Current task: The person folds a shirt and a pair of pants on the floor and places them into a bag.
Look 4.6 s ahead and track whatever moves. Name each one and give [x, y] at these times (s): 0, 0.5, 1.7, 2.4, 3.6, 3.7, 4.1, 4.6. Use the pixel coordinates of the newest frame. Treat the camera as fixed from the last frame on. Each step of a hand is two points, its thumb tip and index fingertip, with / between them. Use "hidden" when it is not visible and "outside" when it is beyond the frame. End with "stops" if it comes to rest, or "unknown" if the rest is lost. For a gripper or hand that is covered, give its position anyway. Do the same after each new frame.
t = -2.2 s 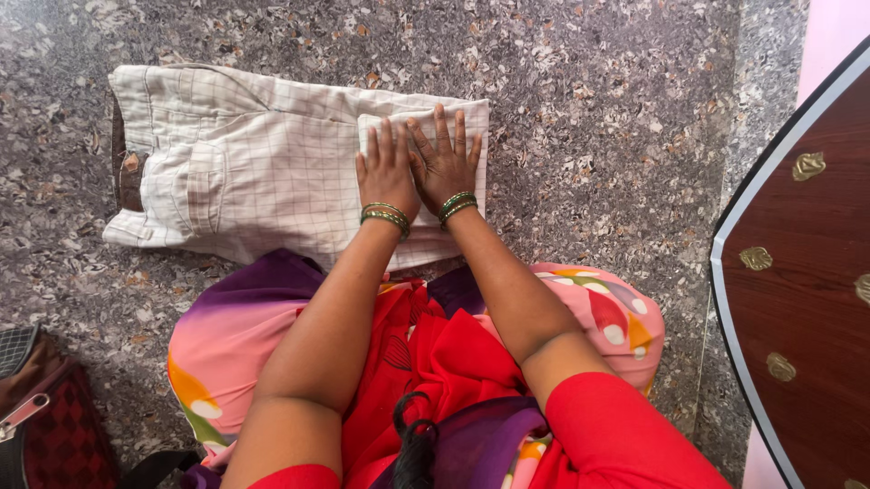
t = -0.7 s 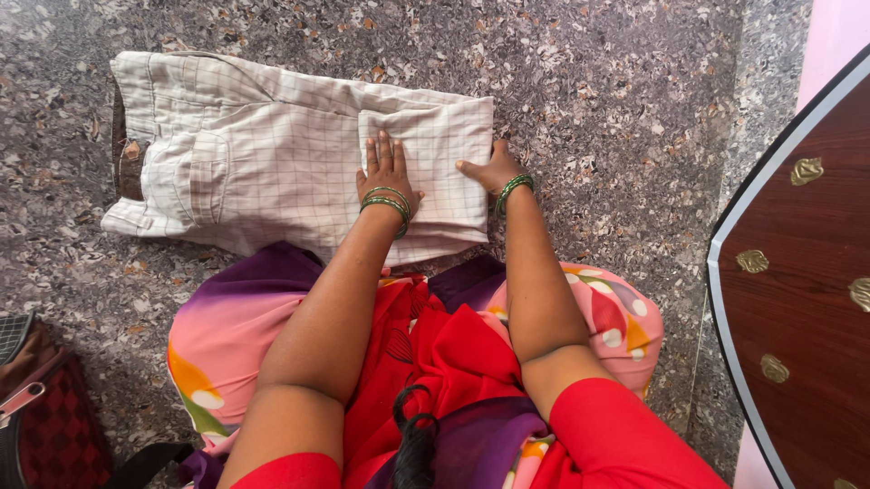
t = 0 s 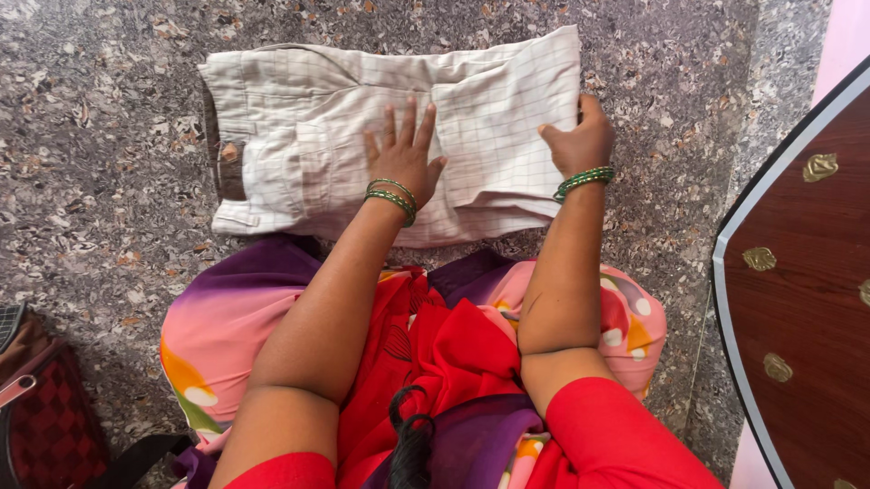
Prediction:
cream checked pants: [387, 143] [387, 147] [388, 148] [387, 147] [431, 141] [430, 138] [428, 148] [455, 146]
left hand: [439, 162]/[426, 111] [412, 177]/[397, 132] [323, 110]/[292, 90] [321, 112]/[275, 90] [365, 148]/[313, 94] [361, 141]/[315, 94] [306, 120]/[246, 78] [308, 125]/[252, 76]
right hand: [538, 130]/[560, 107] [529, 135]/[557, 108] [449, 128]/[477, 92] [540, 132]/[536, 114] [385, 114]/[382, 78] [424, 112]/[424, 72] [579, 148]/[613, 111] [688, 133]/[696, 113]

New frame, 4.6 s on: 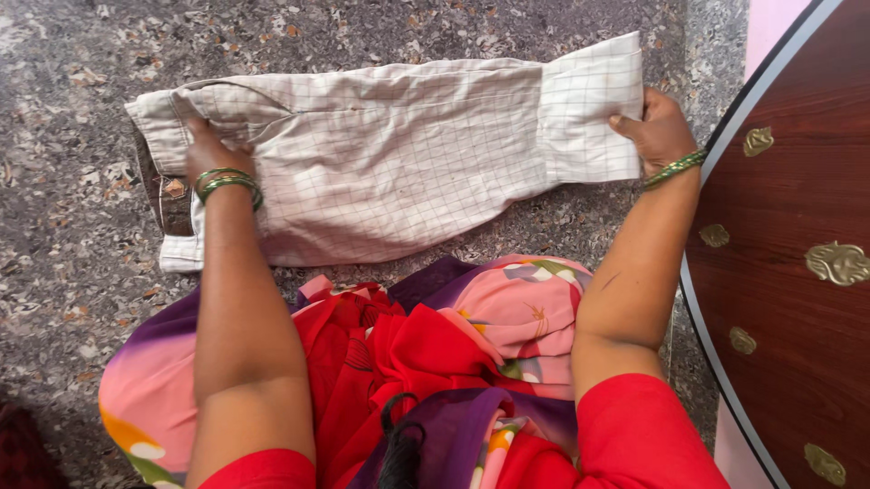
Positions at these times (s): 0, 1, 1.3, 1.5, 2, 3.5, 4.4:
cream checked pants: [391, 156] [374, 139] [343, 166] [324, 175] [283, 185] [317, 146] [234, 147]
left hand: [246, 151]/[181, 109] [115, 109]/[117, 103] [188, 325]/[207, 324] [208, 400]/[222, 376] [208, 423]/[216, 392] [40, 89]/[19, 72] [103, 159]/[86, 111]
right hand: [611, 120]/[616, 100] [561, 116]/[580, 88] [540, 110]/[552, 59] [502, 185]/[475, 173] [205, 276]/[168, 231] [444, 72]/[431, 31] [438, 93]/[451, 59]

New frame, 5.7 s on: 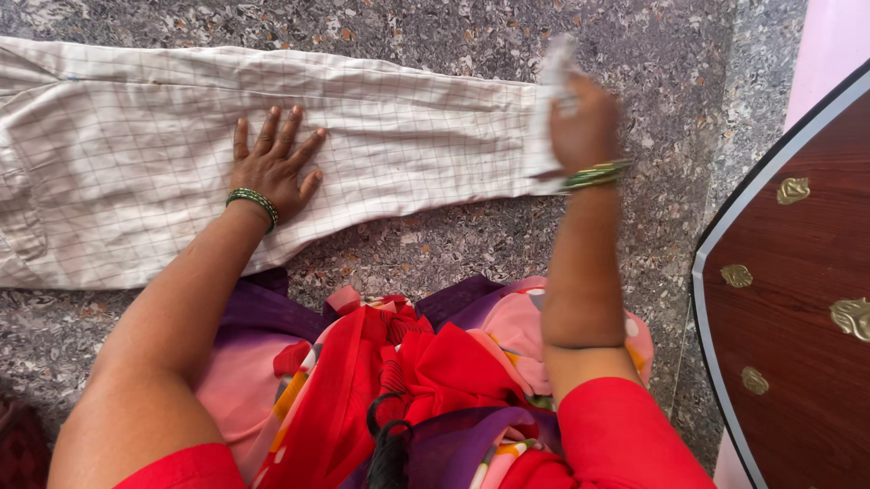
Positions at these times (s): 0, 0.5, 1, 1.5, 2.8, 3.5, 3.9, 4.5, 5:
cream checked pants: [245, 156] [241, 155] [234, 160] [283, 155] [324, 157] [325, 159] [384, 169] [353, 172] [354, 174]
left hand: [319, 172]/[321, 130] [319, 171]/[322, 129] [323, 173]/[325, 131] [370, 176]/[373, 134] [374, 168]/[355, 134] [292, 157]/[249, 105] [335, 169]/[305, 120] [264, 125]/[312, 139] [289, 143]/[277, 137]
right hand: [550, 101]/[553, 79] [446, 122]/[466, 89] [546, 124]/[579, 102] [615, 137]/[619, 134] [396, 178]/[404, 139] [513, 146]/[552, 127] [551, 172]/[559, 147] [264, 203]/[286, 149] [401, 142]/[408, 105]

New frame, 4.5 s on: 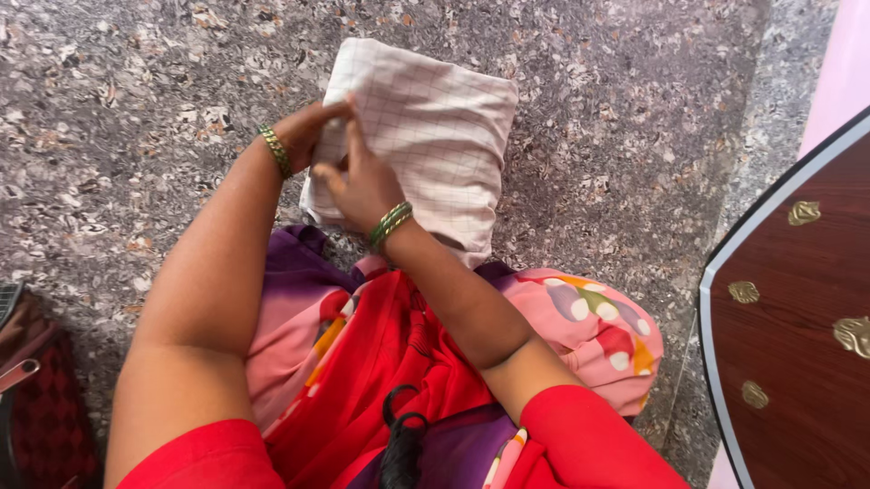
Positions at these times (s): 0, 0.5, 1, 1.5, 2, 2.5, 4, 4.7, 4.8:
cream checked pants: [412, 147] [402, 152] [406, 157] [404, 158] [407, 146] [402, 145] [414, 156] [267, 200] [123, 281]
left hand: [337, 90]/[372, 112] [346, 113]/[332, 106] [352, 96]/[327, 31] [360, 73]/[347, 65] [402, 130]/[400, 90] [418, 150]/[419, 110] [364, 137]/[358, 127] [123, 271]/[77, 215] outside
right hand: [328, 164]/[354, 116] [452, 126]/[464, 91] [501, 104]/[511, 85] [479, 93]/[491, 80] [442, 125]/[460, 90] [415, 160]/[428, 126] [470, 153]/[483, 133] [396, 148]/[420, 56] [276, 176]/[293, 63]

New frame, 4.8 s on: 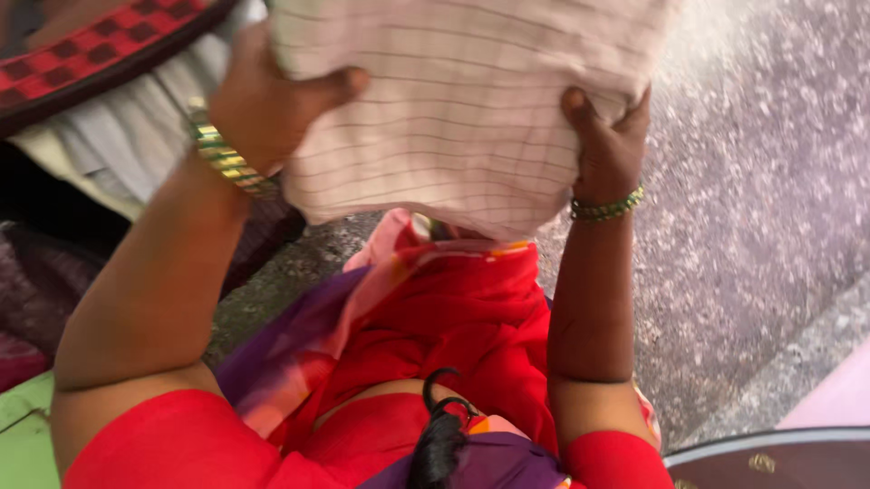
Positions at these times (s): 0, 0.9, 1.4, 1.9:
cream checked pants: [455, 95] [14, 224] outside [12, 169]
left hand: [362, 86]/[355, 39] [3, 287]/outside [74, 191]/[9, 142] [77, 141]/[10, 95]
right hand: [572, 95]/[611, 51] [74, 145]/[43, 60] [66, 121]/[46, 42] [151, 200]/[105, 140]

